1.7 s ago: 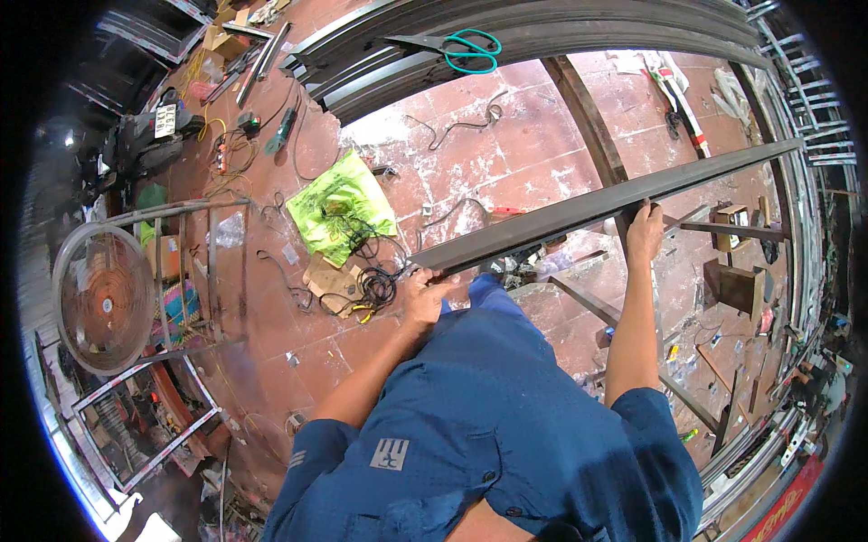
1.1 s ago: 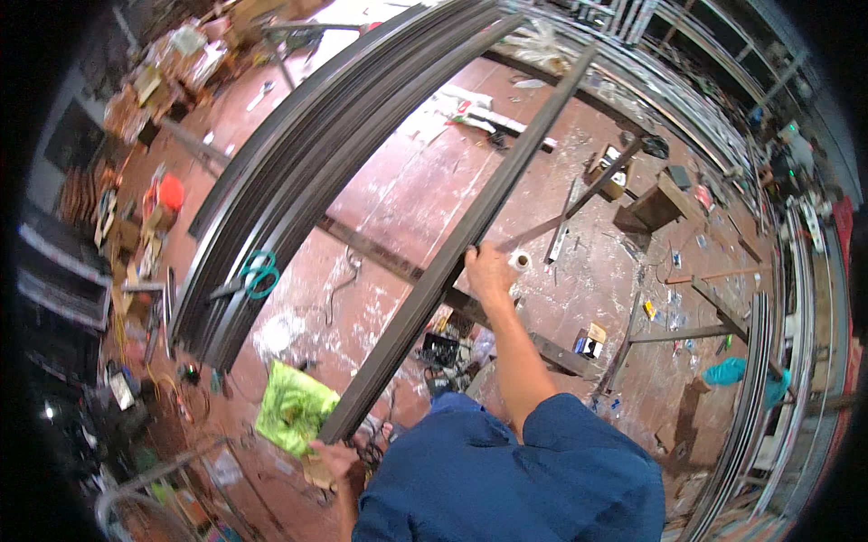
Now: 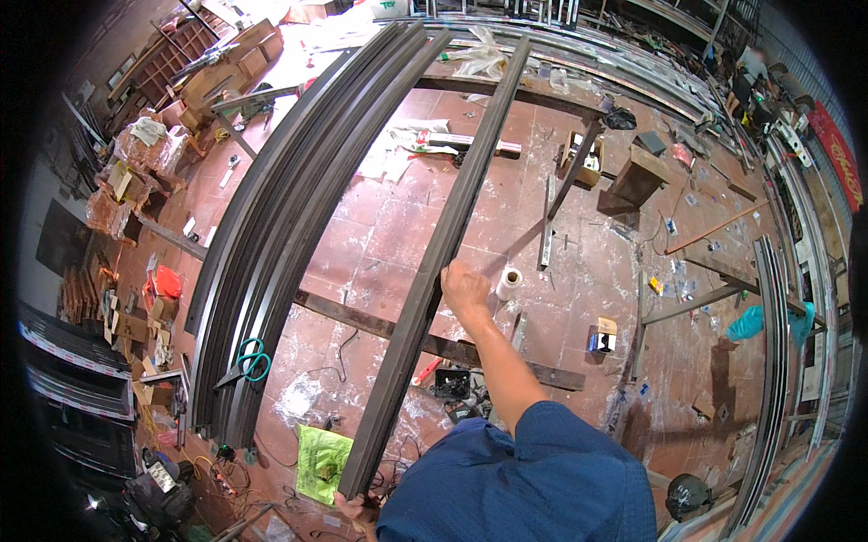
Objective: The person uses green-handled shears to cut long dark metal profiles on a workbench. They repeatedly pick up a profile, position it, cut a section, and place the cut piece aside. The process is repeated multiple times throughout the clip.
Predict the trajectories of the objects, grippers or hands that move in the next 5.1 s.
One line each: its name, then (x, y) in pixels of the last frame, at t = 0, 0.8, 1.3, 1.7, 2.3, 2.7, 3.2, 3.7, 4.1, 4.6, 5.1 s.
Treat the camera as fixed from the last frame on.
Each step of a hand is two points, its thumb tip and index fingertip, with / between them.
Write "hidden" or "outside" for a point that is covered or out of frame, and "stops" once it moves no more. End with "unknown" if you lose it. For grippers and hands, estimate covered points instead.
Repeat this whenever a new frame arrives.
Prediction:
long dark metal profile: (442, 248) (443, 241) (422, 252) (423, 243) (440, 251) (442, 251) (416, 334) (411, 349) (416, 325) (442, 263) (442, 247)
left hand: (332, 493)/(356, 491) (323, 493)/(352, 490) (309, 487)/(333, 487) (307, 483)/(331, 488) (327, 495)/(341, 491) (331, 491)/(345, 496) (376, 499)/(373, 495) (376, 493)/(377, 491) (366, 488)/(369, 489) (356, 485)/(364, 489) (351, 477)/(359, 485)
right hand: (446, 267)/(454, 273) (456, 246)/(462, 253) (427, 281)/(437, 294) (421, 278)/(429, 289) (438, 288)/(446, 296) (444, 279)/(450, 289) (454, 259)/(433, 272) (432, 260)/(436, 259) (443, 262)/(422, 280) (459, 245)/(468, 250) (453, 240)/(442, 240)

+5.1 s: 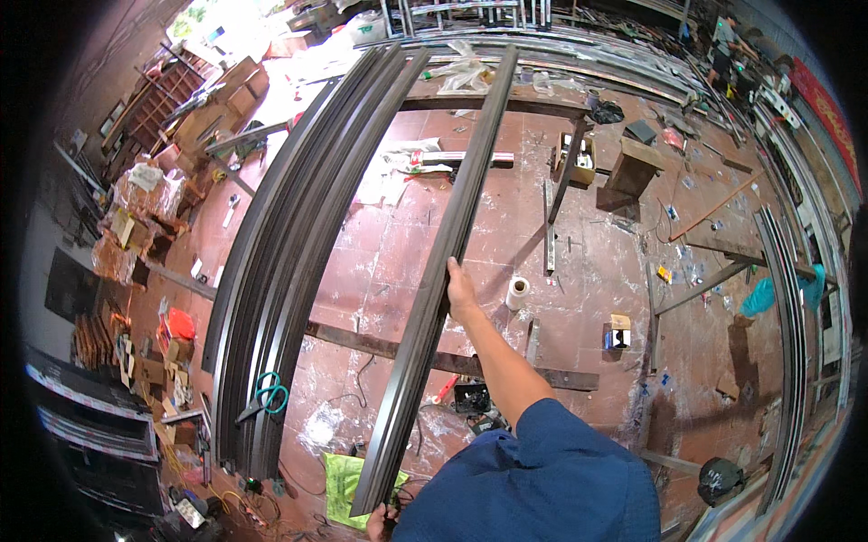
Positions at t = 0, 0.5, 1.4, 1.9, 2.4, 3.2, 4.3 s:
long dark metal profile: (442, 267) (429, 254) (438, 253) (434, 262) (418, 311) (387, 376) (420, 290)
left hand: (378, 499)/(386, 506) (356, 499)/(364, 509) (366, 499)/(377, 508) (374, 507)/(384, 515) (383, 506)/(384, 506) (388, 497)/(392, 500) (389, 495)/(390, 496)
right hand: (452, 258)/(442, 260) (420, 262)/(448, 251) (423, 271)/(426, 271) (423, 272)/(426, 271) (430, 268)/(429, 271) (412, 479)/(396, 478) (446, 276)/(448, 267)

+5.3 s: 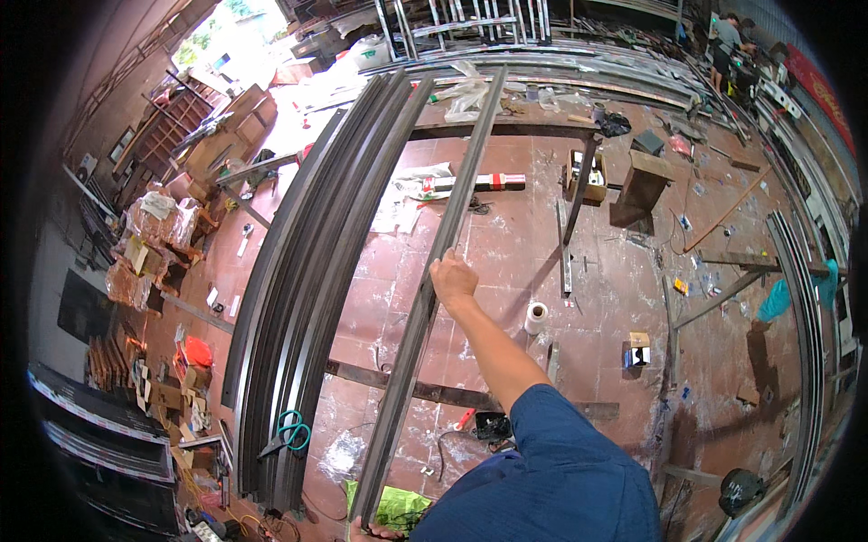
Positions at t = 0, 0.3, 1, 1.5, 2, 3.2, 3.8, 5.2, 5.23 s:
long dark metal profile: (433, 274) (428, 278) (406, 382) (392, 412) (389, 418) (389, 418) (389, 418) (399, 375) (395, 374)
green-handled shears: (285, 436) (285, 436) (285, 436) (287, 432) (429, 510) (420, 506) (421, 505) (417, 348) (414, 347)
black rubber seal strip: hidden hidden hidden (381, 524) outside outside outside (403, 538) (400, 537)
left hand: (364, 517)/(369, 529) (366, 513)/(373, 522) (388, 517)/(390, 514) (385, 519)/(388, 514) (392, 519)/(392, 516) (386, 523)/(384, 518) (385, 524)/(383, 520) (351, 515)/(364, 512) (347, 514)/(361, 511)
right hand: (437, 261)/(450, 259) (434, 261)/(446, 257) (309, 361)/(309, 353) (301, 416)/(286, 414) (441, 527)/(447, 500) (421, 519)/(440, 501) (424, 519)/(440, 499) (406, 356)/(421, 336) (401, 356)/(416, 336)

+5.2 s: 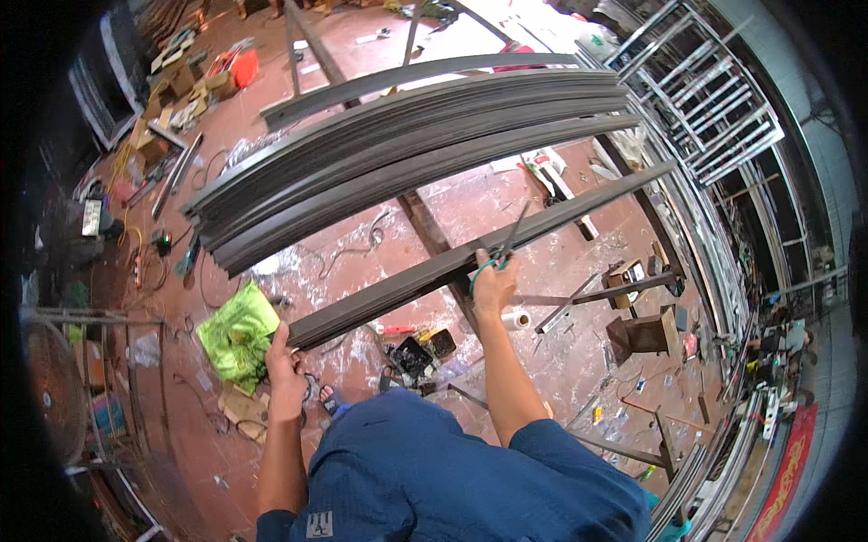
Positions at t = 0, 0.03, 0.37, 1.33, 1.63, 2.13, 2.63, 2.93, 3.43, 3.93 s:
long dark metal profile: (468, 257) (465, 253) (432, 191) (450, 163) stops
green-handled shears: (499, 255) (498, 252) (456, 200) (381, 167) (384, 173) stops
black rubber seal strip: (306, 386) (304, 382) (295, 348) (268, 408) (253, 385) (299, 386) (405, 459) (395, 466) (402, 483) (418, 487)
left hand: (282, 323)/(292, 330) (280, 319)/(290, 326) (241, 270)/(257, 275) (259, 409)/(271, 419) (253, 372)/(271, 389) (298, 400)/(307, 376) (268, 388)/(263, 398) (225, 380)/(240, 397) (404, 441)/(414, 448) (454, 487)/(453, 475)
right hand: (486, 251)/(507, 250) (482, 247)/(504, 246) (437, 195)/(457, 193) (387, 181)/(396, 169) (304, 310)/(308, 298) (299, 381)/(286, 384) (510, 516)/(494, 508) (460, 504)/(451, 497) outside/(461, 539) outside

